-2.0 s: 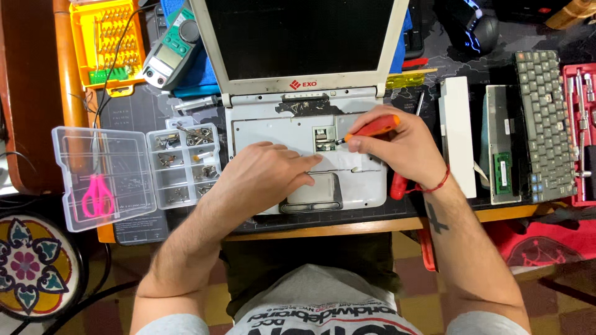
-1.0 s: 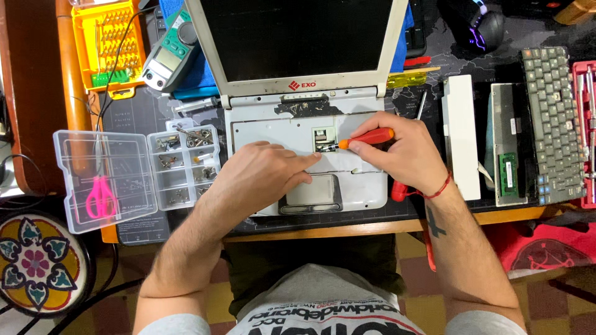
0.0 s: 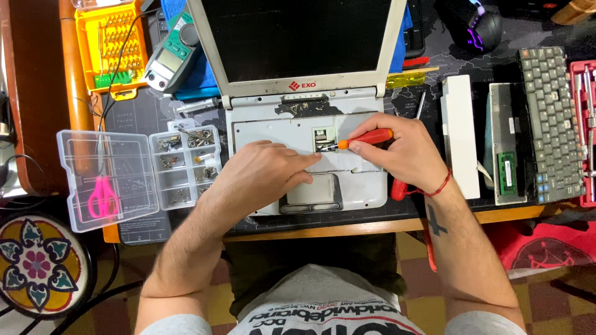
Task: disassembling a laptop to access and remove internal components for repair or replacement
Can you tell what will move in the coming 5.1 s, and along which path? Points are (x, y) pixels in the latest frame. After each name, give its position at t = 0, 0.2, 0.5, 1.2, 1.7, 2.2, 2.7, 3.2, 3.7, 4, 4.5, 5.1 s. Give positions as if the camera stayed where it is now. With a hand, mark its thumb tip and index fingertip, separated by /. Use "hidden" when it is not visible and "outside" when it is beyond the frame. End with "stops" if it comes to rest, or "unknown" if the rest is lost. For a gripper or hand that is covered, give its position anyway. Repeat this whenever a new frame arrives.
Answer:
red and orange screwdriver: (360, 140) (359, 141) (365, 139) (364, 139) (374, 137) (372, 139) stops
left hand: (314, 180)/(316, 158) (314, 181)/(316, 159) (312, 177)/(308, 166) (316, 168)/(314, 137) (324, 174)/(323, 148) (321, 173)/(320, 150) (324, 178)/(322, 150) (324, 179)/(320, 151) (323, 179)/(320, 149) (325, 180)/(325, 150) stops
right hand: (352, 146)/(349, 136) (349, 149)/(345, 136) (357, 149)/(354, 137) (357, 146)/(356, 135) (360, 145)/(364, 133) (359, 143)/(364, 134) (355, 144)/(359, 137) stops

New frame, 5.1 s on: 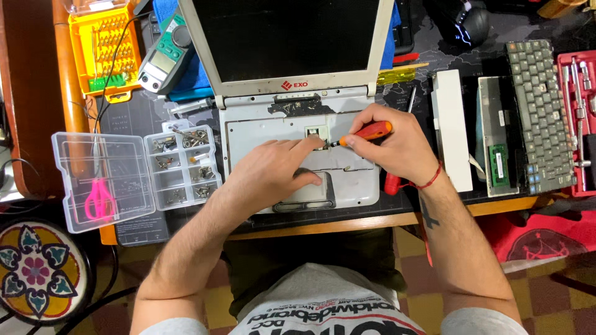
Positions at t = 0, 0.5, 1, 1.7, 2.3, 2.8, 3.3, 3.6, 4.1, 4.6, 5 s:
red and orange screwdriver: (361, 135) (359, 135) (368, 131) (307, 115) (307, 114) (304, 115) (304, 113) (315, 106) (356, 126) (361, 134) (359, 135)
left hand: (319, 181)/(316, 146) (321, 180)/(319, 148) (316, 180)/(312, 144) (313, 193)/(309, 160) (313, 196)/(319, 150) (319, 193)/(320, 147) (319, 195)/(319, 148) (313, 188)/(309, 146) (315, 186)/(311, 150) (316, 185)/(314, 148) (318, 185)/(317, 148)
right hand: (348, 142)/(352, 134) (346, 142)/(350, 133) (352, 138)/(355, 128) (299, 128)/(317, 121) (299, 127)/(313, 123) (300, 130)/(314, 122) (299, 129)/(314, 123) (306, 119)/(320, 116) (344, 138)/(345, 125) (345, 145)/(349, 131) (343, 145)/(348, 132)

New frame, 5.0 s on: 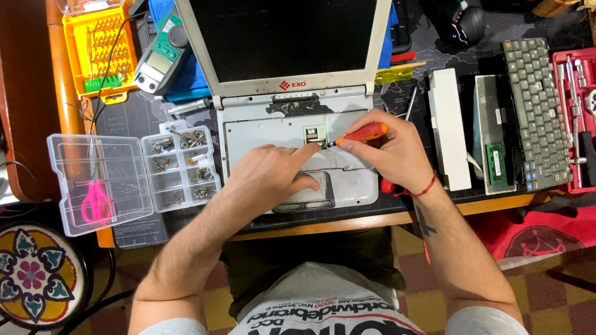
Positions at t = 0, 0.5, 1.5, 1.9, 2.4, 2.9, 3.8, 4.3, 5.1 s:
red and orange screwdriver: (358, 135) (358, 135) (358, 138) (359, 139) (358, 139) (361, 137) (363, 135) (362, 134) (369, 130)
left hand: (317, 185)/(315, 148) (318, 185)/(314, 147) (317, 186)/(313, 148) (319, 188)/(314, 148) (318, 186)/(309, 146) (317, 182)/(309, 145) (314, 177)/(310, 150) (317, 178)/(314, 152) (308, 150)/(304, 151)
right hand: (341, 145)/(347, 132) (343, 145)/(348, 133) (343, 148)/(349, 136) (344, 148)/(349, 138) (344, 148)/(348, 138) (346, 145)/(351, 136) (346, 143)/(352, 133) (345, 143)/(351, 134) (349, 136)/(356, 125)

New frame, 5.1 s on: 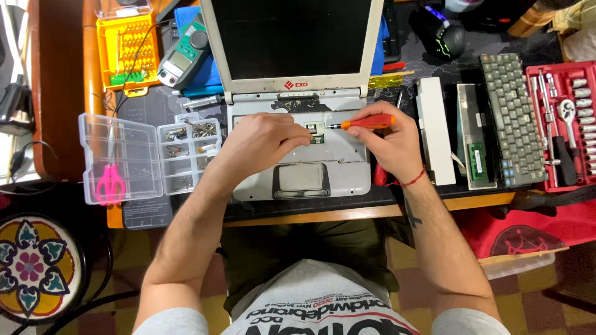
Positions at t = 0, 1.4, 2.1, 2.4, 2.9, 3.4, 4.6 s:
red and orange screwdriver: (363, 123) (352, 134) (298, 130) (264, 129) (225, 111) (226, 110) (223, 117)
left hand: (309, 139)/(305, 141) (295, 206)/(293, 163) (303, 205)/(293, 172) (304, 207)/(295, 174) (245, 163)/(244, 157) stops
right hand: (346, 128)/(352, 119) (336, 142)/(342, 127) (294, 137)/(298, 104) (261, 133)/(252, 102) (226, 119)/(209, 93) (222, 116)/(211, 94) (222, 122)/(208, 109)

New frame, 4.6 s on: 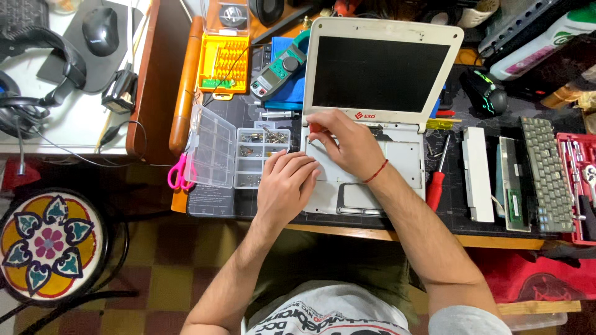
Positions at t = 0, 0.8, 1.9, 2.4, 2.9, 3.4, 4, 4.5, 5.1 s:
right hand: (311, 133)/(306, 120) (301, 132)/(301, 123) (318, 125)/(295, 117) (316, 130)/(298, 116) (316, 130)/(301, 114) (314, 129)/(304, 117) (311, 134)/(303, 127) (305, 135)/(297, 126) (307, 136)/(296, 127)

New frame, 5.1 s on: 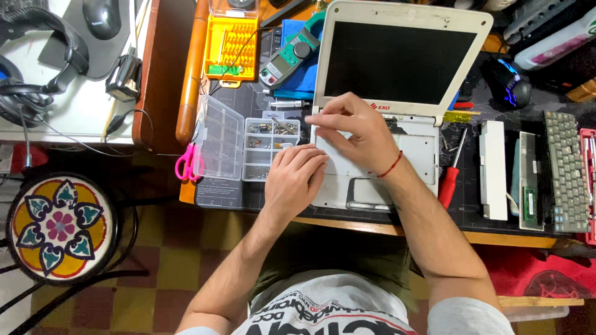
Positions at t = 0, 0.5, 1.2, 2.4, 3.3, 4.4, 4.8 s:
red and orange screwdriver: (319, 128) (324, 125) (326, 125) (323, 127) (332, 117) (335, 127) (334, 128)
left hand: (324, 163)/(327, 158) (325, 162)/(326, 158) (325, 162)/(328, 158) (324, 162)/(328, 158) (325, 163)/(328, 158) (314, 159)/(312, 150) (312, 158)/(313, 154)
right hand: (318, 129)/(307, 120) (320, 123)/(309, 113) (326, 129)/(309, 119) (318, 127)/(309, 116) (327, 117)/(317, 96) (333, 125)/(331, 100) (331, 127)/(329, 102)

